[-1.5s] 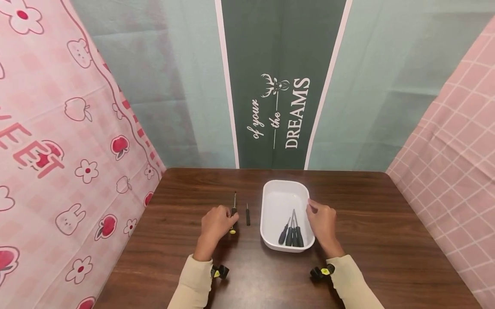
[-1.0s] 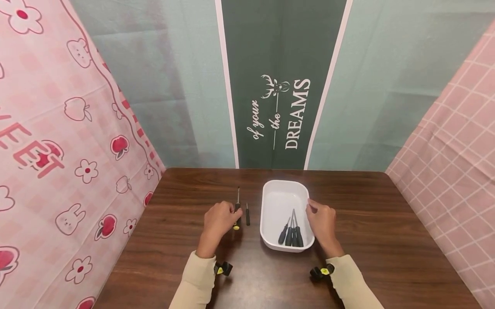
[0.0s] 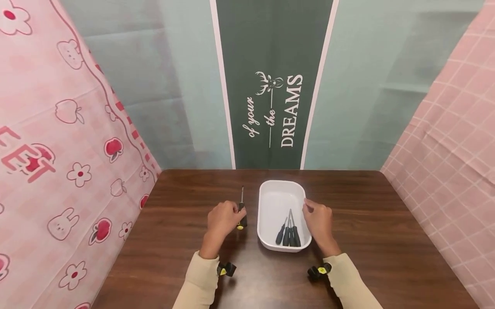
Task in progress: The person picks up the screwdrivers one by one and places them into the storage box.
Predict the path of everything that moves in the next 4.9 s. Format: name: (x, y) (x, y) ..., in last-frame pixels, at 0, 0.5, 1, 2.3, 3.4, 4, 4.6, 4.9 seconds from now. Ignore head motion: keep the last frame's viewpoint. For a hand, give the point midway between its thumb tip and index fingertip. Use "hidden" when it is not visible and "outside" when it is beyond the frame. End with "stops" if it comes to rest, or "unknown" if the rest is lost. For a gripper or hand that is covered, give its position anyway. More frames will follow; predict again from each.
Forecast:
black and yellow screwdriver: (241, 208) (242, 208) (247, 209) (252, 211) (260, 216) (261, 215) (266, 214) (268, 212)
left hand: (245, 217) (245, 217) (250, 218) (255, 221) (263, 226) (263, 226) (268, 224) (271, 222)

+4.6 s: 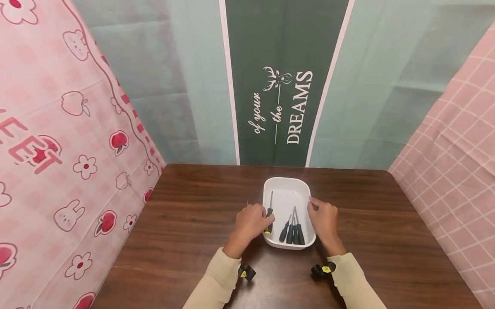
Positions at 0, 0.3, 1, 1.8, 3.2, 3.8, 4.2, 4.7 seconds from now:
black and yellow screwdriver: (270, 212) (272, 210) (279, 206) (281, 208) (282, 214) stops
left hand: (272, 222) (275, 220) (282, 216) (285, 217) (287, 222) (287, 224) stops

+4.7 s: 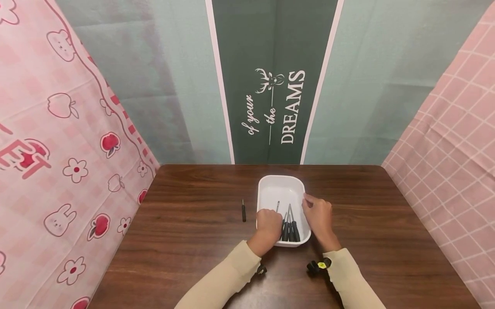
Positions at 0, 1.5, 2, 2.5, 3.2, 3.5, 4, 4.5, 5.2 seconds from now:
black and yellow screwdriver: (277, 212) hidden (277, 223) stops
left hand: (279, 226) (284, 218) (259, 211) (246, 215) (246, 218) (246, 219) (244, 218) (243, 218) (244, 213)

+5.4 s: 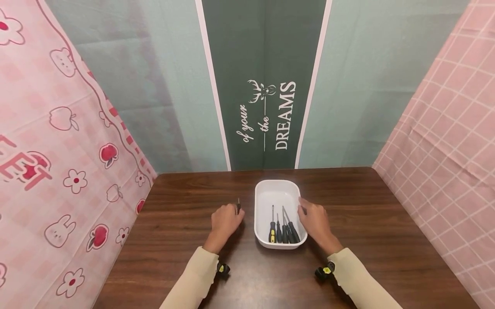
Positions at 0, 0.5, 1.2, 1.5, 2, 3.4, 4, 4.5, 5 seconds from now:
small thin black screwdriver: (238, 207) (244, 205) (252, 205) (255, 206) (260, 207) (270, 213) (271, 216) stops
left hand: (242, 217) (247, 215) (255, 216) (259, 217) (264, 218) (274, 224) (275, 226) stops

